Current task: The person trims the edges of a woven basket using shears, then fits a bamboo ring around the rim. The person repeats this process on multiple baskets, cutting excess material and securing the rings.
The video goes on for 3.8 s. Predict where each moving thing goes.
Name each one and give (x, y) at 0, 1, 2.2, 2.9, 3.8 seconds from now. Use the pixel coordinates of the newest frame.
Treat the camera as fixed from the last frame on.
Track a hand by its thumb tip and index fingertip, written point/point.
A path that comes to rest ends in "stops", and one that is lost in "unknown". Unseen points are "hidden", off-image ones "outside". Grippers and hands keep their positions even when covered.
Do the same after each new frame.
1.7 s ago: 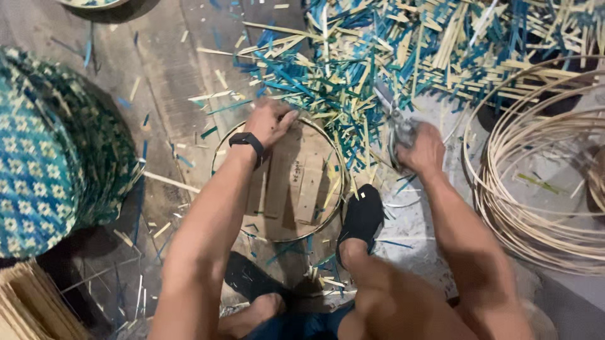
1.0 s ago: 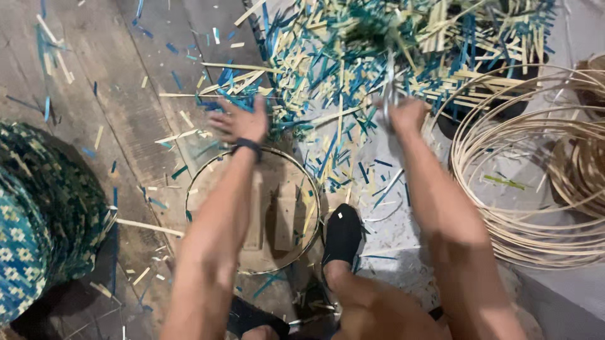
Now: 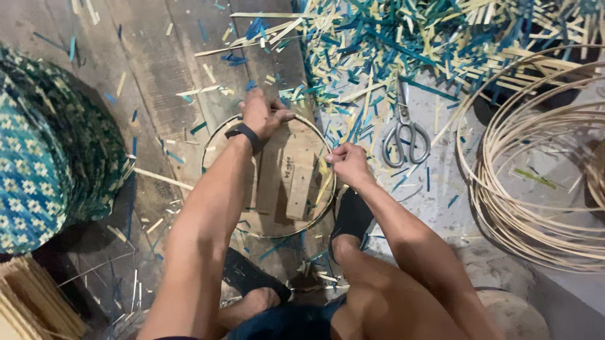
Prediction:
round wooden mold: (271, 175) (268, 149) (255, 162) (382, 187) (250, 159)
pale woven basket with rim: (269, 175) (264, 153) (214, 176) (195, 118) outside
left hand: (290, 114)/(279, 111) (234, 199)/(229, 201) (184, 242)/(181, 208) (200, 170)/(208, 164) (177, 159)/(183, 157)
right hand: (327, 155)/(334, 153) (330, 171)/(335, 161) (263, 185)/(257, 167) (423, 222)/(418, 172) (303, 171)/(290, 162)

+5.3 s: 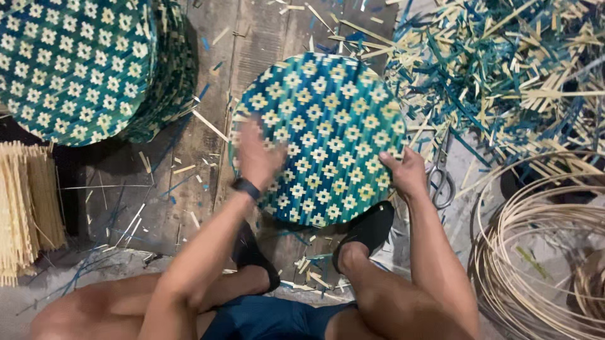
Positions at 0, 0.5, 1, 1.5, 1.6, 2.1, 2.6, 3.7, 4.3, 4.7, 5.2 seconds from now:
bamboo ring: hidden hidden hidden outside (557, 157) (385, 145) (421, 322) (404, 246) (390, 227) (374, 106) (359, 87)
left hand: (289, 151)/(269, 129) (255, 126)/(246, 121) (225, 127)/(200, 116) (326, 111)/(315, 88) (355, 83)/(355, 69) (212, 131)/(253, 131) (347, 222)/(358, 235) (316, 165)/(318, 199) (297, 144)/(296, 171) (234, 108)/(266, 115) (227, 119)/(249, 149)
right hand: (381, 156)/(383, 147) (383, 145)/(395, 139) (498, 244)/(520, 240) (572, 282)/(567, 269) (551, 298)/(540, 286) (558, 194)/(568, 151) (396, 238)/(496, 232) (488, 173)/(514, 163) (499, 143)/(493, 166) (552, 138)/(502, 131) (479, 162)/(439, 168)

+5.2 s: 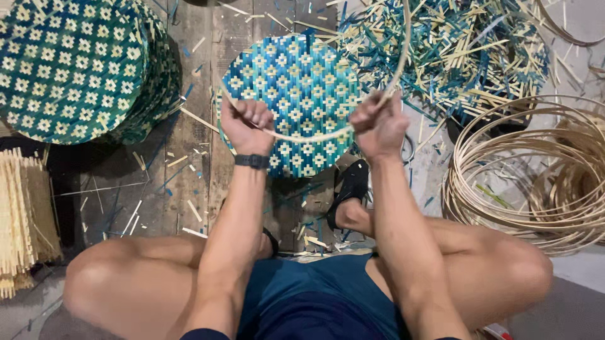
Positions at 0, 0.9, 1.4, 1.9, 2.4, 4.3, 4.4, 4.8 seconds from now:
bamboo ring: (312, 47) (286, 49) (298, 91) (290, 104) (291, 110) (291, 120) (287, 115) (293, 114)
left hand: (217, 90)/(237, 112) (188, 74)/(206, 99) (214, 92)/(211, 77) (231, 115)/(227, 101) (233, 112)/(227, 103) unknown
right hand: (402, 92)/(378, 100) (399, 102)/(373, 131) (372, 85)/(373, 71) (350, 104)/(353, 93) (347, 104)/(351, 98) (275, 156)/(279, 135) (285, 112)/(289, 96) (302, 63)/(303, 65)

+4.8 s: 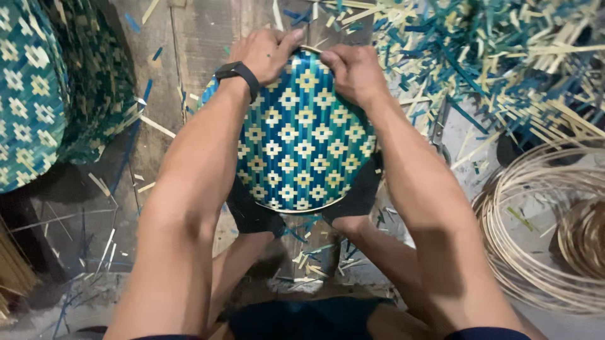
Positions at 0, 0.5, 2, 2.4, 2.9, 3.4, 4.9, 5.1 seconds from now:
metal shears: (441, 137) (441, 137) (441, 137) (441, 137) (441, 137) (441, 137) (427, 152) (422, 151)
round wooden mold: hidden hidden hidden hidden hidden hidden (305, 153) (293, 150)
blue patterned woven mat: (301, 130) (308, 132) (297, 137) (290, 143) (290, 143) (295, 103) (305, 156) (292, 152)
bamboo ring: (302, 129) (308, 131) (303, 134) (290, 146) (290, 146) (294, 97) hidden hidden
left hand: (300, 36)/(289, 47) (307, 35)/(288, 59) (204, 92)/(221, 104) (190, 96)/(197, 101) (196, 122)/(205, 129) (162, 126)/(179, 116) (279, 153)/(274, 112) (317, 162)/(312, 123)
right hand: (324, 56)/(325, 56) (372, 77)/(371, 89) (219, 66)/(267, 66) (407, 89)/(417, 76) (393, 180)/(397, 167) (429, 133)/(414, 130) (416, 158)/(435, 151) (415, 173)/(431, 165)

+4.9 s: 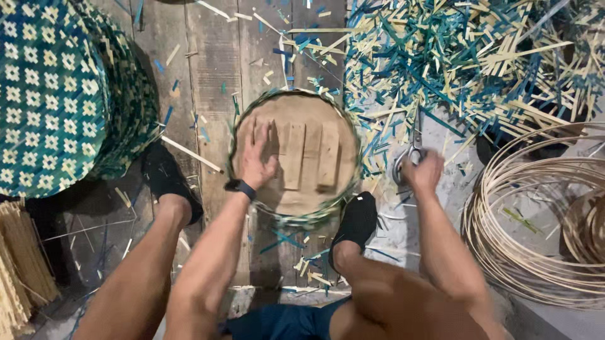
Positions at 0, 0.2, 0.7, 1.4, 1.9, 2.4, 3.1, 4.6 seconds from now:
metal shears: (412, 156) (411, 158) (344, 154) (376, 150) (335, 111) (364, 150) (374, 140) (354, 136)
round wooden mold: (296, 156) (284, 151) (280, 150) (280, 155) (281, 162) (291, 150) (292, 156) (287, 168)
blue patterned woven mat: (296, 159) (283, 154) (280, 152) (280, 158) (282, 165) (291, 153) (292, 158) (284, 168)
left hand: (274, 158)/(267, 120) (306, 162)/(298, 126) (320, 179)/(311, 139) (299, 186)/(313, 167) (287, 206)/(310, 187) (316, 194)/(329, 160) (302, 198)/(327, 177) (331, 154)/(278, 135)
right hand: (402, 161)/(419, 154) (406, 178)/(421, 170) (335, 160)/(343, 167) (358, 163)/(358, 172) (334, 141)/(345, 146) (366, 168)/(384, 160) (374, 147)/(388, 140) (363, 143)/(378, 131)

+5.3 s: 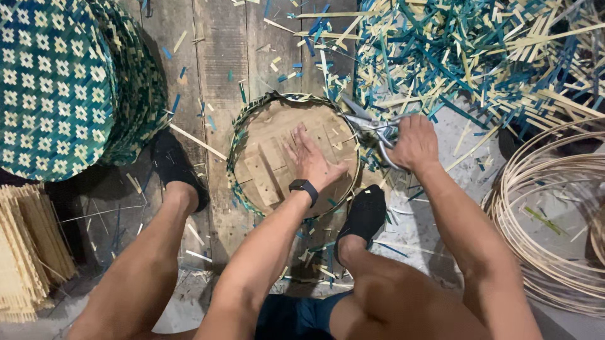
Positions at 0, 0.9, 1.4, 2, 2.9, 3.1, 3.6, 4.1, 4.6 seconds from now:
metal shears: (376, 129) (375, 127) (369, 125) (346, 113) (359, 115) (347, 116) (355, 122) (361, 125) (361, 126)
left hand: (344, 165)/(298, 126) (345, 179)/(312, 131) (335, 192)/(316, 138) (323, 201)/(325, 151) (300, 207)/(324, 184) (304, 208)/(322, 185) (320, 130)/(266, 137) (336, 149)/(282, 127) (338, 170)/(301, 126)
right hand: (377, 140)/(400, 124) (380, 136)/(394, 131) (377, 131)/(391, 124) (365, 123)/(373, 111) (366, 125)/(380, 111) (363, 124)/(373, 115) (369, 131)/(380, 120) (374, 134)/(388, 127) (377, 137)/(385, 130)

